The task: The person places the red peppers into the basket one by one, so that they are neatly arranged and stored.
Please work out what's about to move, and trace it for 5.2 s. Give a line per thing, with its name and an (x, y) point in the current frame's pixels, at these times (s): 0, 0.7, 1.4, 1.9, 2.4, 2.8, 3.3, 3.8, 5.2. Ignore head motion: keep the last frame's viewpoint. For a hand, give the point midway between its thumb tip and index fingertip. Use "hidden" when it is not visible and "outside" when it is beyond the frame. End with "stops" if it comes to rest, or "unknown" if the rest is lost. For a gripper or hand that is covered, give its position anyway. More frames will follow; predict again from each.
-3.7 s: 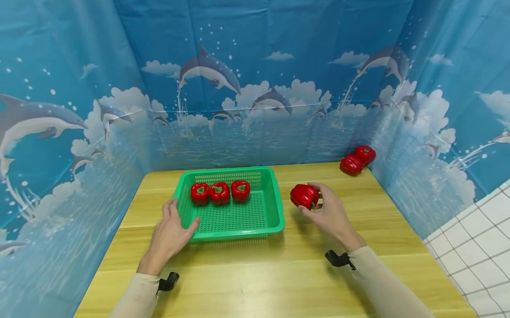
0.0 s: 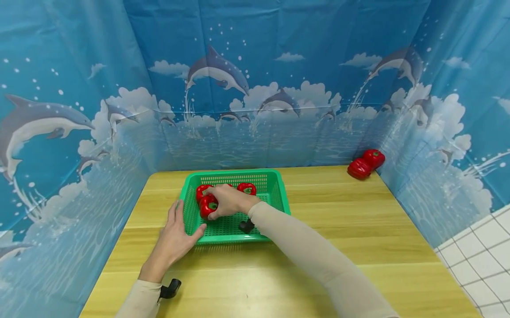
right hand: (213, 206) (215, 209) (241, 194) (287, 175) (328, 174) (352, 172) (362, 169) (364, 170) (364, 174)

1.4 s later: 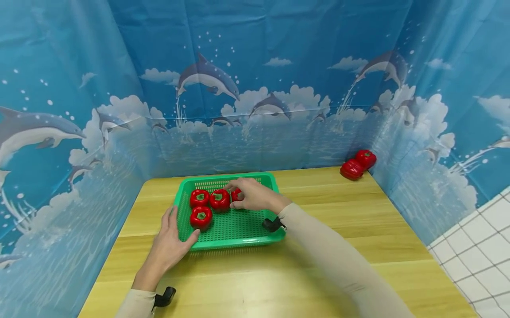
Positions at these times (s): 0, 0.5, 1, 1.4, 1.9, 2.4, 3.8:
right hand: (234, 198) (279, 177) (321, 176) (344, 172) (354, 170) (356, 171) (356, 175)

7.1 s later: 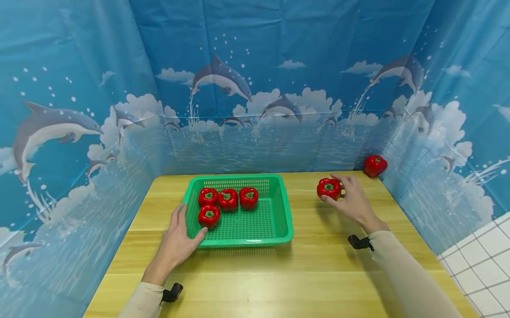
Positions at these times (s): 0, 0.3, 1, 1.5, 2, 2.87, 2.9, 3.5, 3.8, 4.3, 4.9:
red bell pepper: (328, 189) (322, 191) (306, 191) (293, 191) (278, 195) (258, 199) (256, 200) (245, 204) (241, 206) (236, 210) (233, 212)
right hand: (334, 185) (328, 187) (312, 190) (297, 193) (284, 196) (261, 199) (260, 199) (249, 204) (245, 206) (241, 210) (238, 213)

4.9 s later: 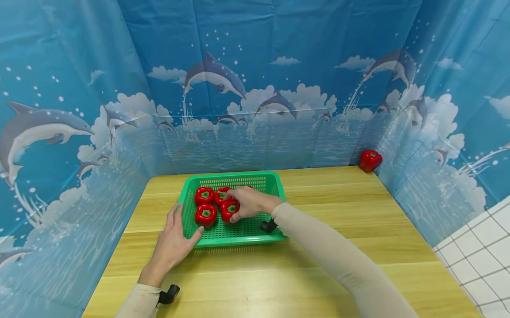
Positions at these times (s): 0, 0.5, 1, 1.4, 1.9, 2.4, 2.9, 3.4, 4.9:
red bell pepper: (370, 160) (370, 160) (370, 160) (370, 160) (370, 160) (370, 160) (370, 160) (368, 158) (359, 174)
right hand: (234, 211) (233, 212) (232, 211) (240, 205) (286, 177) (342, 166) (371, 159) (374, 159) (366, 175)

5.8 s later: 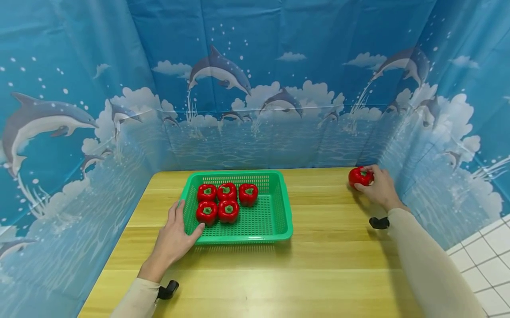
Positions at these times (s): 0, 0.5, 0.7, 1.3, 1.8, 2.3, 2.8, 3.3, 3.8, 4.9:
red bell pepper: (360, 178) (357, 179) (356, 179) (351, 180) (345, 183) (338, 185) (330, 188) (322, 192) (313, 193) (297, 191)
right hand: (366, 178) (363, 179) (361, 180) (356, 181) (350, 184) (345, 187) (337, 192) (329, 194) (321, 196) (304, 195)

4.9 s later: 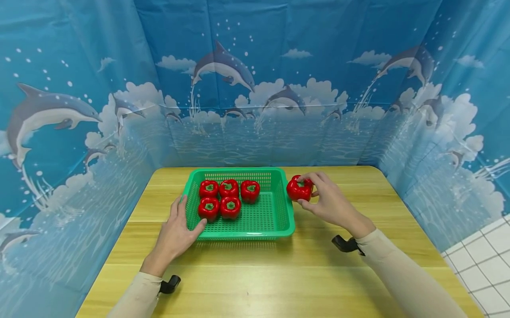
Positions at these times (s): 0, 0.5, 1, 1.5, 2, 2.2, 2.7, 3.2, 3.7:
red bell pepper: (300, 188) (287, 188) (271, 193) (257, 201) (252, 204) stops
right hand: (306, 193) (294, 191) (277, 193) (263, 200) (259, 203) stops

